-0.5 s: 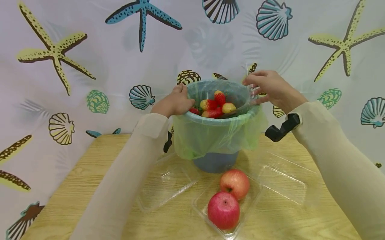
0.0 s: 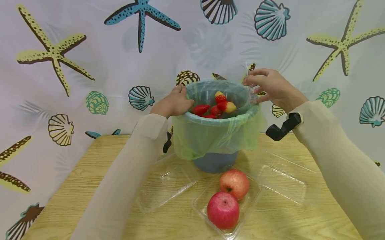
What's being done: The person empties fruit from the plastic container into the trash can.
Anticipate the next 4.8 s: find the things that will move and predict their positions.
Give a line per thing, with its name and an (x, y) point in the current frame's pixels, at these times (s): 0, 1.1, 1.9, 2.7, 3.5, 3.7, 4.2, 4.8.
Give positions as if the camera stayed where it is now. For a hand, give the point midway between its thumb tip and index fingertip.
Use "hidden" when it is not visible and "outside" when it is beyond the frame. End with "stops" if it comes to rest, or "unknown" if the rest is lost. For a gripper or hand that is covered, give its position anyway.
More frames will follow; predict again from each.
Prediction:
clear plastic container: (227, 92) (231, 86) (243, 86) (277, 83) (308, 103) (305, 113) (292, 130) (286, 144)
right hand: (229, 83) (233, 75) (248, 76) (276, 79) (302, 98) (300, 105) (290, 123) (285, 132)

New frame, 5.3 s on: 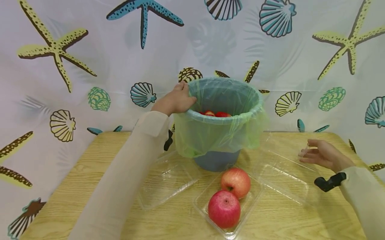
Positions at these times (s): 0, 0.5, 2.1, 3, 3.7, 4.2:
right hand: (282, 138) (285, 144) (288, 133) (267, 150) (258, 174) (248, 191)

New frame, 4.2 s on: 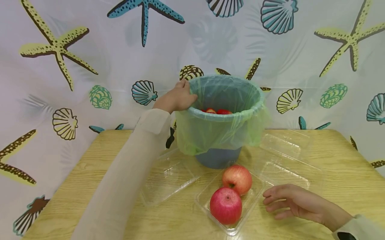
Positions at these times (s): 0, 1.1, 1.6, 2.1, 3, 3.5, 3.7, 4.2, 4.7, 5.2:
clear plastic container: (230, 198) (232, 198) (244, 197) (236, 194) (231, 196) (233, 198) (236, 196) (256, 185) (280, 172) (294, 164)
dark red apple: (226, 206) (226, 206) (241, 204) (228, 197) (217, 194) (217, 196) (219, 194) (237, 181) (260, 165) (277, 153)
orange-red apple: (237, 180) (237, 180) (249, 178) (243, 175) (243, 183) (245, 186) (249, 186) (270, 177) (295, 166) (311, 160)
right hand: (249, 188) (245, 185) (254, 176) (245, 169) (241, 182) (244, 188) (246, 187) (265, 182) (290, 173) (300, 167)

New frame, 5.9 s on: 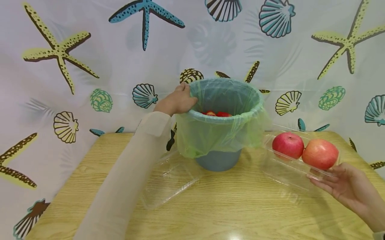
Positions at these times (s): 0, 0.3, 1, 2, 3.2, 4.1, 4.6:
clear plastic container: (303, 157) (304, 146) (309, 115) (285, 88) (237, 97) (235, 96) (236, 92)
dark red apple: (288, 146) (289, 136) (293, 107) (266, 82) (221, 107) (212, 110) (212, 110)
orange-red apple: (320, 155) (321, 142) (327, 113) (302, 80) (245, 91) (232, 112) (232, 112)
right hand: (303, 158) (305, 146) (308, 119) (286, 89) (240, 89) (231, 93) (236, 90)

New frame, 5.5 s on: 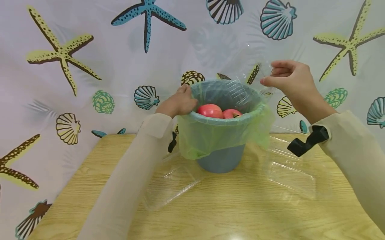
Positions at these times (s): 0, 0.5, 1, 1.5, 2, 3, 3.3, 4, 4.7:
clear plastic container: (247, 79) (249, 79) (256, 77) (276, 84) (300, 94) (309, 131) (302, 148) (285, 176) (262, 198)
right hand: (247, 79) (251, 78) (258, 82) (281, 87) (304, 98) (311, 132) (306, 145) (286, 173) (265, 189)

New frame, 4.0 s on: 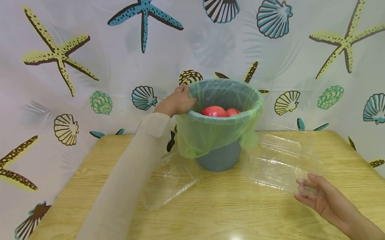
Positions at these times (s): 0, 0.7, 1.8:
clear plastic container: (283, 173) (261, 196) (244, 199)
right hand: (284, 171) (263, 187) (258, 195)

